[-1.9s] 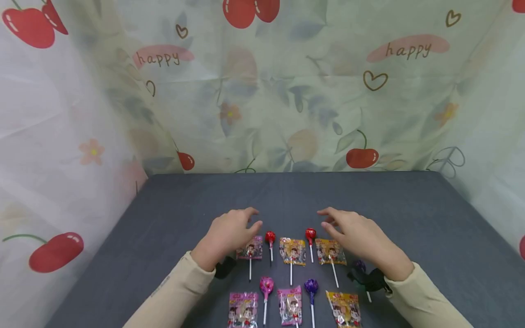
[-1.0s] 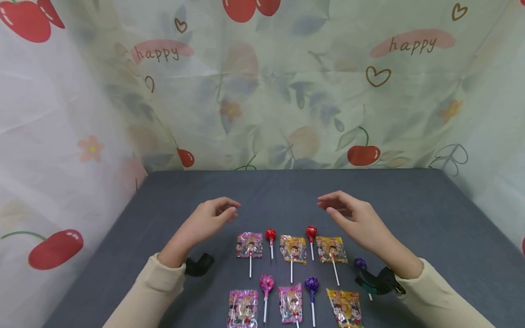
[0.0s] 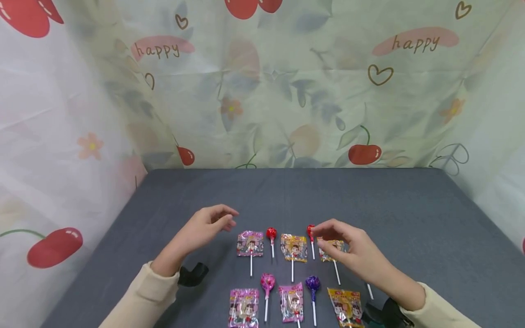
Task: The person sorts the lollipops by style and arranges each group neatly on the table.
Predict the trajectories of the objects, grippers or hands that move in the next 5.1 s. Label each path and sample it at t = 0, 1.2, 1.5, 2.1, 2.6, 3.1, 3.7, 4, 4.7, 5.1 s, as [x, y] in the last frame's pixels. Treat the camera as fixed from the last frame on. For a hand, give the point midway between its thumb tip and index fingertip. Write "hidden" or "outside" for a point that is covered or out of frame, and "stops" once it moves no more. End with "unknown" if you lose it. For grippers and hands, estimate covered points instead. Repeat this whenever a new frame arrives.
pink flat-wrapped lollipop: [250, 244] [250, 244] [250, 244] [250, 244] [249, 242] [243, 203] [245, 197] [251, 204] stops
left hand: [237, 215] [248, 230] [251, 235] [251, 239] [250, 237] [242, 197] [240, 191] [247, 198] stops
right hand: [312, 235] [292, 292] [292, 293] stops

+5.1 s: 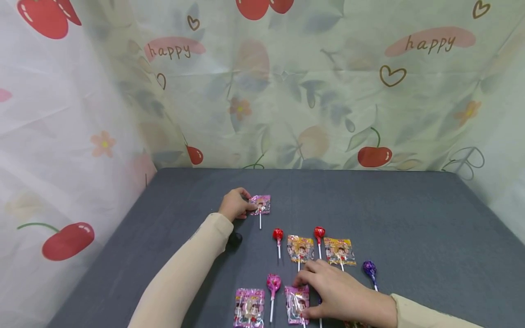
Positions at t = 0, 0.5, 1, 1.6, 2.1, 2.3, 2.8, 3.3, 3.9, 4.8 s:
pink flat-wrapped lollipop: [298, 304] [298, 305] [299, 303] [297, 306] [300, 288] [302, 270] [301, 216] [291, 187] [282, 196] [281, 204]
right hand: [296, 297] [292, 296] [296, 296] [298, 295] [299, 276] [302, 259] [303, 215] [293, 177] [286, 188] [283, 197]

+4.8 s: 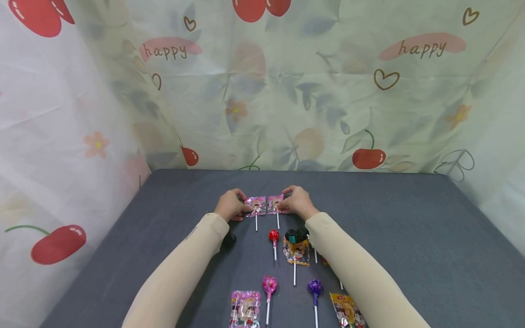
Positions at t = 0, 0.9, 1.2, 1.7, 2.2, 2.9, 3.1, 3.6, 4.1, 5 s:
right hand: [279, 198] [278, 199] [278, 199] [276, 194] [262, 194] [236, 282] [234, 292] [236, 304] [234, 301] [237, 293]

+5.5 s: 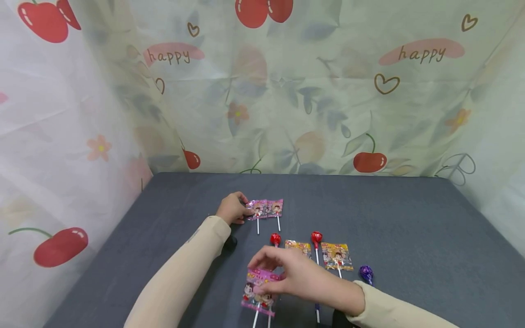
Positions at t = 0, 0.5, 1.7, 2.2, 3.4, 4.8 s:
pink flat-wrapped lollipop: [261, 292] [279, 243] [298, 197] [296, 207] stops
right hand: [253, 275] [277, 229] [299, 189] [297, 199] [297, 202] [296, 195]

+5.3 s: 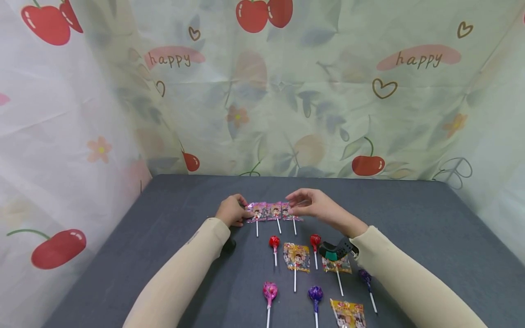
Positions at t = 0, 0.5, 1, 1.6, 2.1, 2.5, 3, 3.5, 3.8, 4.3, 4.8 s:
orange flat-wrapped lollipop: [297, 257] [297, 257] [297, 257] [296, 256] [300, 254] [303, 252] [303, 251] [306, 234] [313, 210] [317, 194] [314, 207]
right hand: [287, 205] [285, 242] [287, 249] [287, 248] [291, 245] [293, 244] [297, 243] [303, 223] [314, 199] [320, 186] [316, 198]

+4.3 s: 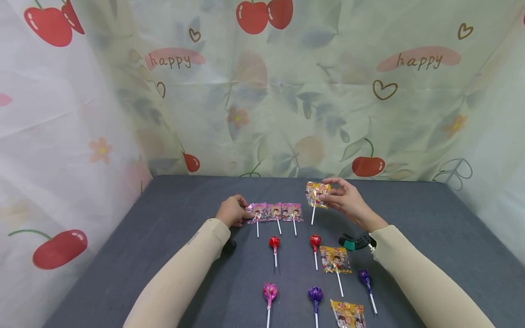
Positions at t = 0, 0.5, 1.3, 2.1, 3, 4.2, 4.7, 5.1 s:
orange flat-wrapped lollipop: [317, 195] [315, 207] [313, 211] stops
right hand: [320, 187] [316, 199] [313, 205] [313, 205] [322, 203] [327, 254] stops

